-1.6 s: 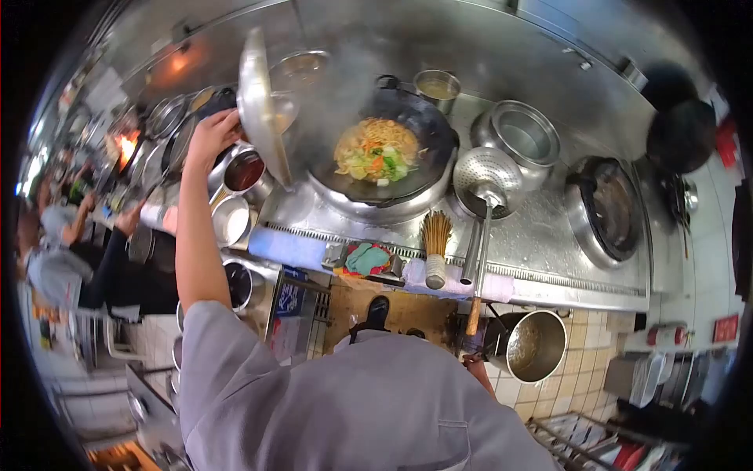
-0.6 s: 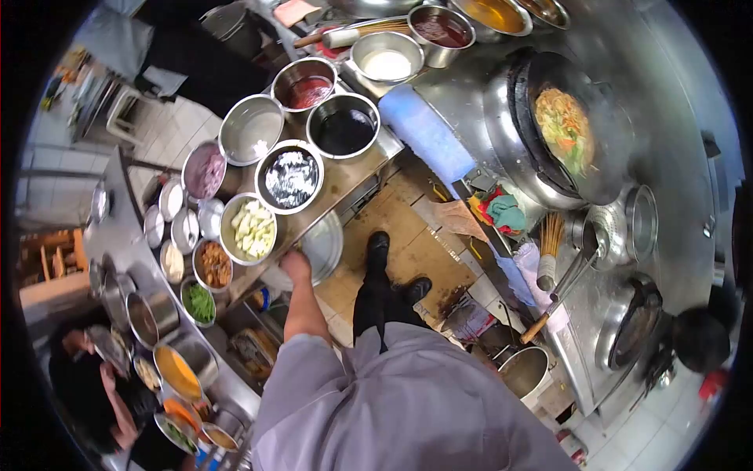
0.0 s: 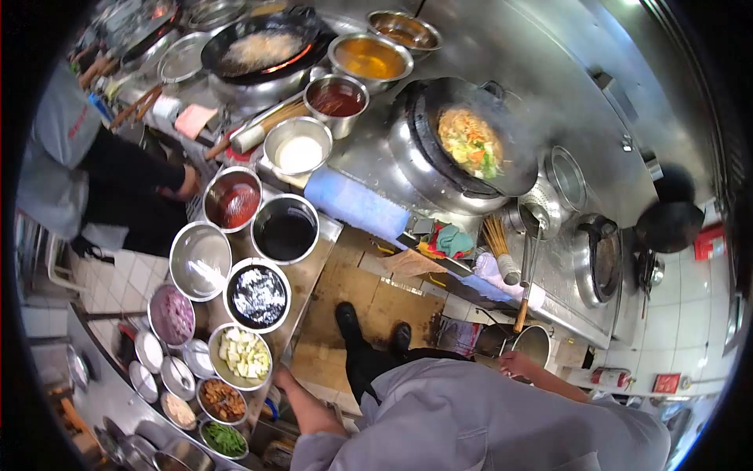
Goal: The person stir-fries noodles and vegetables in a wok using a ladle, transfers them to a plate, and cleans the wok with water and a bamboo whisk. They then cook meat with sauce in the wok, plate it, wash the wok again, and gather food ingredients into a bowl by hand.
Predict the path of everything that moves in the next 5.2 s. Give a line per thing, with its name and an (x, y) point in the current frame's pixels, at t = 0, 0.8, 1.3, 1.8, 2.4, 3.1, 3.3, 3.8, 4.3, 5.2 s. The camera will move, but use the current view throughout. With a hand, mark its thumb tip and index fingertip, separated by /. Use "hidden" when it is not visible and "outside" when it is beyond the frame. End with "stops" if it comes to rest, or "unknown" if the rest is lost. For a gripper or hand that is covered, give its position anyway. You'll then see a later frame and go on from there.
black wok: (476, 139) (476, 139) (476, 139) (476, 139) (476, 139) (478, 135) (485, 136) (480, 151) (467, 177) (484, 151)
long metal ladle with wooden handle: (531, 261) (571, 245) (525, 162) (523, 163) (543, 167) (537, 173) (504, 171) (570, 234) (534, 187) (536, 196)
green cloth: (454, 240) (462, 243) (461, 222) (434, 258) (435, 220) (464, 180) (477, 182) (474, 210) (458, 252) (476, 199)
red cloth: (437, 239) (468, 217) (491, 200) (463, 241) (498, 241) stops
stir-fried noodles and vegetables: (471, 142) (471, 142) (471, 142) (471, 142) (471, 142) (477, 149) (466, 150) (510, 149) (498, 119) (508, 121)
left hand: (275, 359)/(268, 360) (459, 259)/(457, 229) (477, 220)/(470, 216) (445, 255)/(444, 263) (440, 200)/(444, 214) (475, 174)/(472, 179) (489, 171)/(487, 179) (487, 204)/(488, 210) (472, 246)/(469, 252) (486, 199)/(486, 204)
right hand: (501, 362)/(496, 360) (558, 301)/(554, 298) (538, 195)/(531, 198) (538, 193)/(530, 194) (553, 201)/(549, 201) (551, 226)/(552, 214) (512, 209)/(512, 201) (601, 320)/(602, 290) (558, 258)/(560, 234) (558, 267)/(562, 243)

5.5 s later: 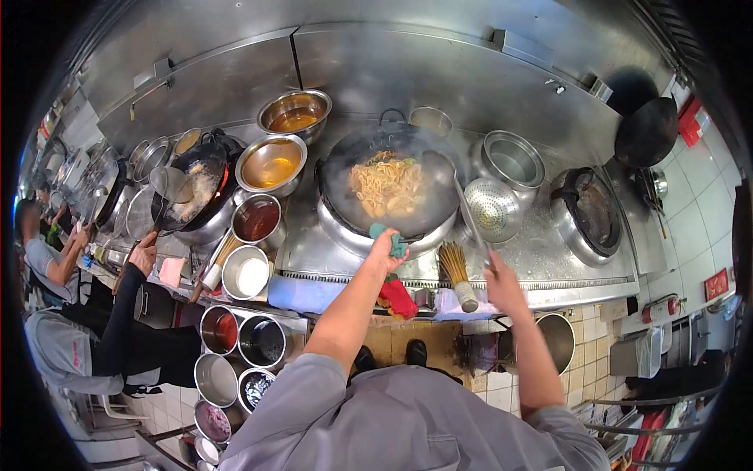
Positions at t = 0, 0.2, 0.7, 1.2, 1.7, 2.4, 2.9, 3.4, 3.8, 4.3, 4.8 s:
black wok: (391, 180) (391, 181) (395, 174) (398, 203) (397, 234) (399, 203) (393, 182) stops
long metal ladle with wooden handle: (465, 212) (426, 224) (394, 201) (470, 273) (442, 224) (434, 218) (473, 252) (437, 221) (398, 194) (445, 179) (440, 238)
green cloth: (389, 239) (387, 239) (386, 240) (397, 273) (396, 314) (399, 284) (392, 240) stops
stir-fried noodles and vegetables: (387, 186) (385, 184) (380, 188) (416, 201) (402, 167) (403, 182) (397, 185) (381, 182) (387, 189) (393, 192) (399, 205)
left hand: (397, 229)/(400, 235) (393, 229)/(396, 235) (395, 221)/(401, 230) (404, 261)/(408, 267) (406, 301)/(407, 302) (407, 274)/(410, 278) (398, 226)/(402, 235) (390, 229)/(394, 233) stops
right hand: (486, 271)/(491, 251) (434, 266)/(437, 251) (422, 251)/(423, 230) (539, 333)/(530, 301) (488, 286)/(482, 261) (482, 276)/(475, 254) (522, 311)/(521, 286) (462, 271)/(460, 257) (420, 233)/(421, 219) (461, 224)/(463, 211) (488, 309)/(484, 278)

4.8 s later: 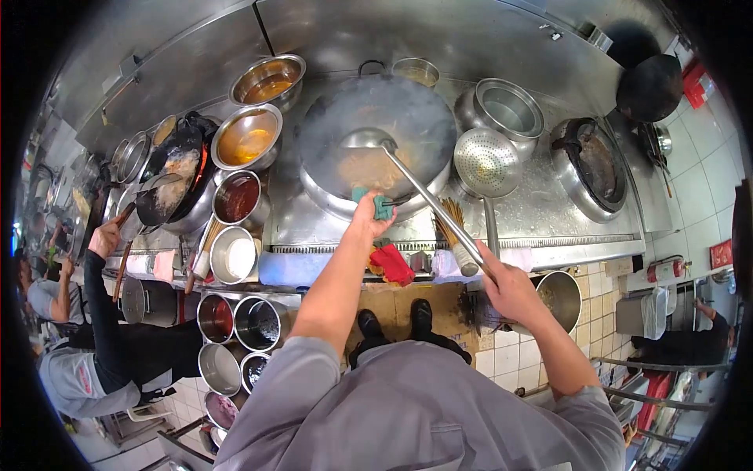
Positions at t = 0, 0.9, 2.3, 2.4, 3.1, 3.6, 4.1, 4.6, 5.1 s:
black wok: (375, 139) (385, 160) (387, 172) (386, 169) (389, 174) (363, 168) (364, 165) (416, 242) (569, 377)
long metal ladle with wooden handle: (429, 200) (450, 222) (444, 193) (456, 196) (463, 221) (394, 254) (390, 270) (452, 367) (524, 452)
green cloth: (374, 204) (392, 226) (394, 245) (393, 235) (370, 254) (362, 264) (350, 254) (360, 331) (495, 403)
stir-fried noodles and vegetables: (376, 168) (383, 161) (384, 160) (378, 166) (408, 177) (368, 179) (379, 192) (444, 290) (572, 410)
left hand: (379, 194)/(382, 198) (396, 213)/(400, 216) (402, 229)/(407, 233) (401, 219)/(407, 223) (375, 238)/(377, 242) (373, 255)/(375, 257) (360, 245)/(361, 248) (372, 325)/(373, 327) (504, 405)/(501, 406)
right hand: (488, 278)/(482, 244) (527, 280)/(513, 248) (509, 249)/(499, 221) (526, 249)/(519, 220) (499, 251)/(494, 247) (411, 312)/(408, 295) (391, 321)/(387, 312) (466, 411)/(446, 407) outside

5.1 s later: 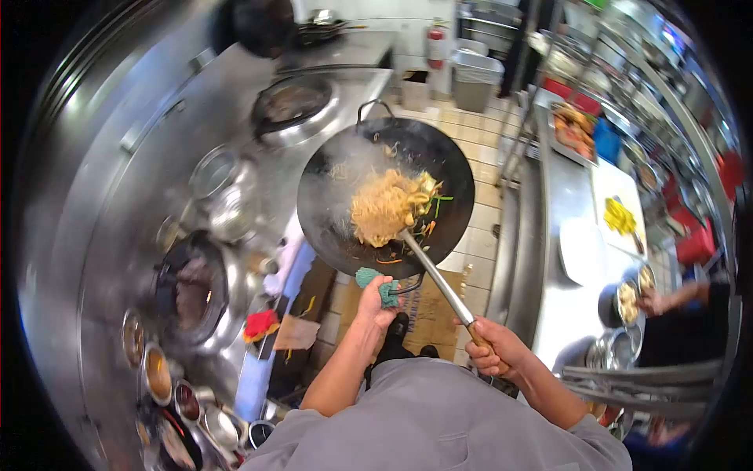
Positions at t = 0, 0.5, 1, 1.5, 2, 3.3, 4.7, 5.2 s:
black wok: (385, 198) (478, 226) (483, 227) (477, 231) (480, 238) (501, 228) (578, 163) (554, 167)
long metal ladle with wooden handle: (433, 271) (515, 271) (504, 278) (493, 288) (488, 299) (538, 288) (611, 282) (599, 289)
green cloth: (380, 286) (435, 281) (431, 272) (424, 276) (424, 280) (437, 271) (520, 184) (496, 196)
stir-fried noodles and vegetables: (389, 206) (505, 196) (507, 204) (490, 222) (485, 230) (522, 215) (579, 167) (554, 171)
left hand: (386, 276)/(389, 280) (447, 276)/(447, 281) (443, 269)/(441, 276) (437, 274)/(434, 278) (437, 278)/(435, 284) (450, 269)/(448, 275) (531, 184)/(531, 192) (506, 193)/(506, 201)
right hand: (478, 324)/(460, 324) (512, 349)/(499, 342) (495, 340)/(479, 328) (492, 346)/(475, 332) (486, 352)/(470, 339) (540, 353)/(527, 339) (571, 334)/(585, 330) (555, 336)/(567, 335)

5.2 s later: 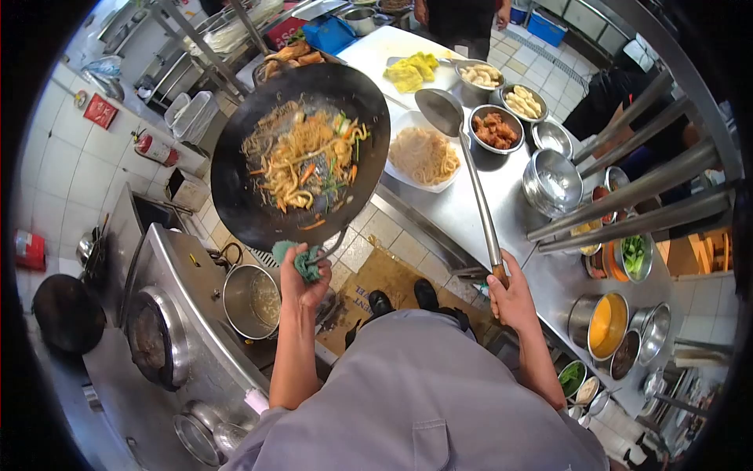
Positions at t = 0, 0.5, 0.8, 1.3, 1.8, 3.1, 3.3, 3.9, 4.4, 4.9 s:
black wok: (301, 157) (301, 210) (297, 237) (291, 254) (281, 259) (274, 240) (272, 245) (292, 259) (307, 230) (305, 237)
long metal ladle with wooden handle: (475, 183) (398, 192) (349, 252) (329, 249) (299, 258) (304, 316) (292, 313) (323, 294) (404, 240) (465, 201)
green cloth: (299, 259) (330, 295) (333, 307) (320, 325) (307, 331) (303, 301) (299, 302) (306, 327) (309, 315) (309, 320)
stir-fried noodles and vegetables: (306, 159) (312, 204) (307, 253) (308, 268) (302, 264) (278, 263) (254, 257) (295, 236) (371, 115) (425, 157)
left hand: (301, 244)/(310, 248) (332, 280)/(337, 283) (332, 294)/(336, 297) (319, 313)/(326, 315) (307, 322)/(313, 323) (309, 292)/(308, 292) (303, 295)/(299, 296) (307, 318)/(311, 320) (313, 303)/(319, 307) (313, 309)/(317, 312)
right hand: (490, 279)/(498, 252) (455, 261)/(455, 224) (431, 300)/(421, 278) (398, 299)/(390, 268) (370, 307)/(359, 275) (342, 362)/(343, 341) (358, 349)/(344, 341) (384, 343)/(375, 326) (473, 348)/(465, 309) (471, 297)/(490, 267)

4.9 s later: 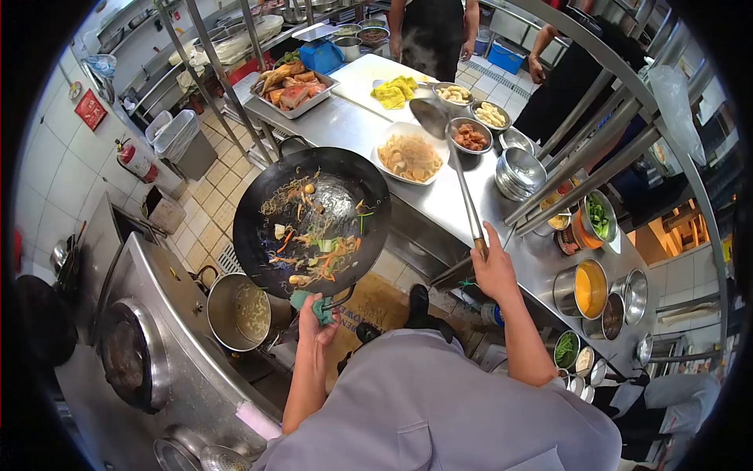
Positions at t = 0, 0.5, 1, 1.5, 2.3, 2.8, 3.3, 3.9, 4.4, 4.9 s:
black wok: (312, 223) (322, 163) (333, 89) (333, 66) (350, 57) (349, 58) (353, 59) (368, 61) (372, 60) (376, 62)
long metal ladle with wooden handle: (459, 174) (425, 154) (409, 143) (421, 130) (396, 138) (403, 144) (423, 156) (429, 115) (441, 141) (464, 129)
green cloth: (314, 306) (322, 253) (318, 166) (310, 137) (320, 122) (323, 123) (316, 125) (337, 125) (339, 123) (335, 128)
left hand: (318, 294)/(322, 298) (330, 244)/(331, 248) (325, 157)/(325, 160) (322, 130)/(321, 134) (333, 119)/(332, 121) (334, 120)/(332, 121) (329, 120)/(327, 123) (348, 121)/(348, 121) (352, 120)/(351, 121) (347, 125)/(348, 127)
right hand: (473, 254)/(484, 228) (471, 226)/(466, 210) (488, 184)/(475, 167) (493, 175)/(485, 159) (432, 207)/(434, 182) (440, 210)/(441, 186) (472, 216)/(473, 197) (456, 179)/(464, 162) (485, 202)/(487, 182) (510, 192)/(513, 171)

